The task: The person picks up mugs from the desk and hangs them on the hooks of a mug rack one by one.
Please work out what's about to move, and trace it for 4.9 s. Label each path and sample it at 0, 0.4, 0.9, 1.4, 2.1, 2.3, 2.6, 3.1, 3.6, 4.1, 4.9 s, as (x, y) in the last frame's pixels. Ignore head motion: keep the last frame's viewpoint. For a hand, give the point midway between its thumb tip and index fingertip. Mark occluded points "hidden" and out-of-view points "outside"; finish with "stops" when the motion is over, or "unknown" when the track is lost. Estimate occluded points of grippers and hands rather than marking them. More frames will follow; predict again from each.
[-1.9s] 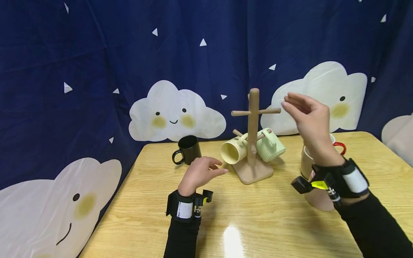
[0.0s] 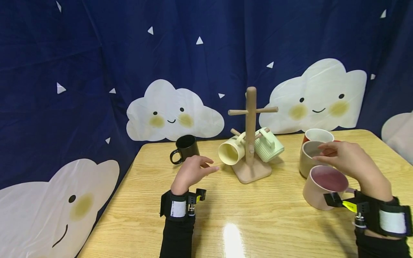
black mug: (187, 148) (187, 148) (187, 148) (188, 150) (189, 149) (187, 145) (186, 143) (204, 147) (236, 152) (264, 167) (265, 171)
left hand: (218, 165) (195, 145) (175, 152) (178, 154) (178, 150) (176, 148) (174, 146) (188, 148) (214, 150) (238, 159) (240, 162)
right hand: (317, 154) (316, 155) (310, 157) (308, 159) (308, 159) (308, 159) (308, 159) (308, 158) (307, 158) (307, 157) (304, 151)

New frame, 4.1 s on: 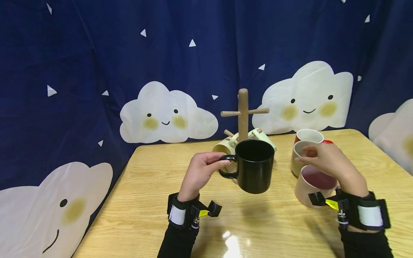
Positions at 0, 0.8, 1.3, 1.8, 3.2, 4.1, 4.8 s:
black mug: (254, 166) (256, 170) (256, 169) (256, 170) (266, 161) (253, 164) (252, 164)
left hand: (231, 159) (233, 162) (233, 162) (234, 163) (217, 152) stops
right hand: (298, 156) (295, 150) (266, 150) (251, 159) (268, 150) (261, 159) (261, 159)

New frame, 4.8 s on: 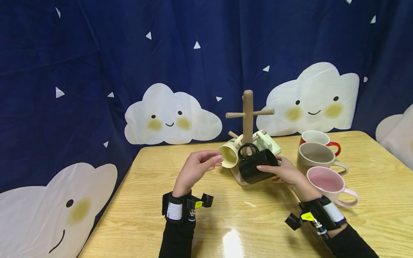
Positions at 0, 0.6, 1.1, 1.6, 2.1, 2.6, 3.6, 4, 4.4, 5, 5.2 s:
pink mug: (326, 185) (326, 185) (326, 185) (326, 185) (326, 185) (326, 185) (318, 187) (316, 185) (292, 159) (238, 152) (230, 151)
left hand: (223, 156) (224, 156) (224, 156) (216, 154) (204, 156) (208, 164) (211, 166) (211, 166) (211, 164) (215, 160) (215, 157)
right hand: (266, 161) (273, 154) (281, 146) (298, 139) (325, 149) (348, 180) (346, 193) (347, 189) (336, 165) (267, 151) (256, 149)

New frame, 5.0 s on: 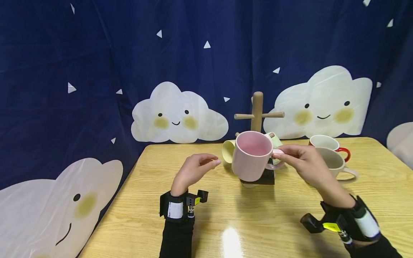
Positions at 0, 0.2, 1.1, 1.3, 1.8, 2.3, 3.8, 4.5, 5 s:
pink mug: (252, 156) (242, 155) (236, 163) (236, 163) (237, 163) (238, 163) (222, 137) (228, 137) (232, 137)
left hand: (221, 161) (221, 158) (217, 141) (227, 146) (240, 153) (241, 154) (215, 127) (219, 128) (224, 129)
right hand: (275, 154) (263, 152) (257, 156) (256, 156) (255, 156) (256, 156) (291, 143) (286, 144) (284, 146)

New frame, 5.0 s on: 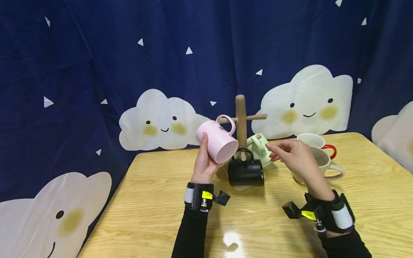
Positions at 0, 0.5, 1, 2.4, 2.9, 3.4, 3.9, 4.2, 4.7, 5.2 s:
pink mug: (217, 141) (224, 141) stops
left hand: (210, 133) (216, 132) (219, 133) (200, 141) (181, 138) (203, 150) (205, 165) (204, 165) unknown
right hand: (269, 147) (268, 148) (266, 152) (269, 150) (275, 148) (279, 149) (286, 152) (313, 152) (332, 165) (331, 170)

